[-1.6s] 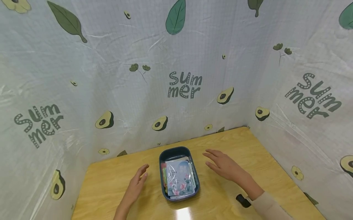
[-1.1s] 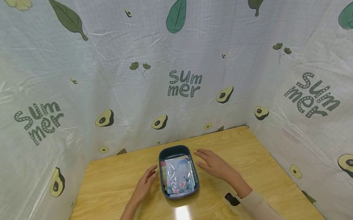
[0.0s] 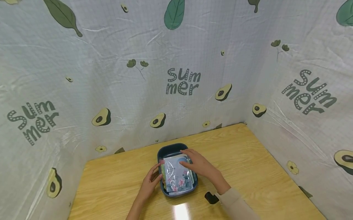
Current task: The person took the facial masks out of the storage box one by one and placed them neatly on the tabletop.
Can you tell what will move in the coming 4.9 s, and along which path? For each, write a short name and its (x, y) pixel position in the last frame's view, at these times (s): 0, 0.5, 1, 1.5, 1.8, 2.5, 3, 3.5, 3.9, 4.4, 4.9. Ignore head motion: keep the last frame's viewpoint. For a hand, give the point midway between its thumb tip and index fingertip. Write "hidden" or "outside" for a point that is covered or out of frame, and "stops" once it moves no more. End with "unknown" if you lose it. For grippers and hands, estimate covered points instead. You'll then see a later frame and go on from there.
right hand: (178, 157) (177, 160) (178, 163) (178, 160) (178, 159) (178, 157) (176, 161) (176, 162) (174, 164) (177, 162) (175, 159)

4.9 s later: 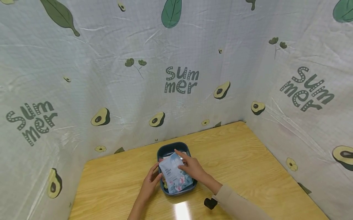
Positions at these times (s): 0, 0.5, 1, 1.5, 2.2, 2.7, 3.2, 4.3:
blue floral facial mask packet: (175, 173) (175, 173) (176, 168) (179, 163) (186, 159) (192, 156) (197, 154) (203, 151)
right hand: (174, 158) (174, 157) (175, 157) (180, 154) (188, 153) (193, 149) (201, 146) (207, 143)

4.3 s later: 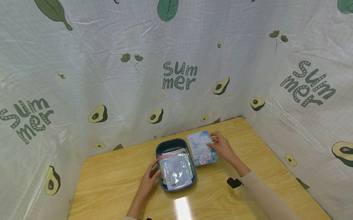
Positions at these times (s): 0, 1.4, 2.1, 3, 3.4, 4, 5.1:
right hand: (206, 140) (211, 137) (209, 139) (208, 141) (204, 140) (204, 140) (193, 136)

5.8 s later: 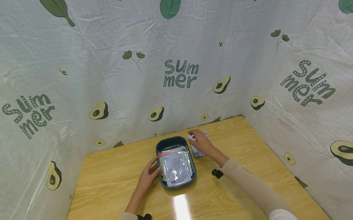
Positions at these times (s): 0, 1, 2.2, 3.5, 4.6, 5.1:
right hand: (186, 136) (180, 142) (176, 155) (175, 154) (174, 158) (178, 152)

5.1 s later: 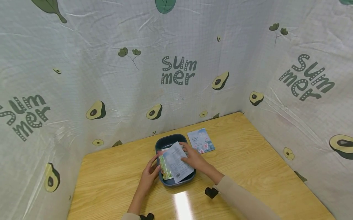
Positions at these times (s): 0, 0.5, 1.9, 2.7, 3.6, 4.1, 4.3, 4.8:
pale blue facial mask packet with barcode: (178, 162) (182, 155) (193, 144) (198, 140) (201, 137) (207, 136) (208, 135) (216, 134)
right hand: (178, 150) (182, 143) (194, 135) (199, 131) (204, 129) (209, 126) (211, 126) (219, 125)

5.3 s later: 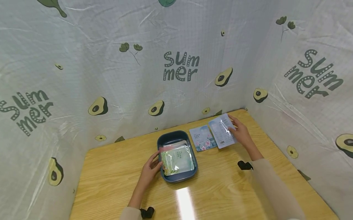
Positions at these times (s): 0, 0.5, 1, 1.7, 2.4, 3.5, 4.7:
pale blue facial mask packet with barcode: (223, 131) (223, 129) (221, 131) (213, 132) (217, 133) stops
right hand: (226, 122) (227, 120) (224, 122) (216, 123) (222, 126) (180, 129) (168, 155)

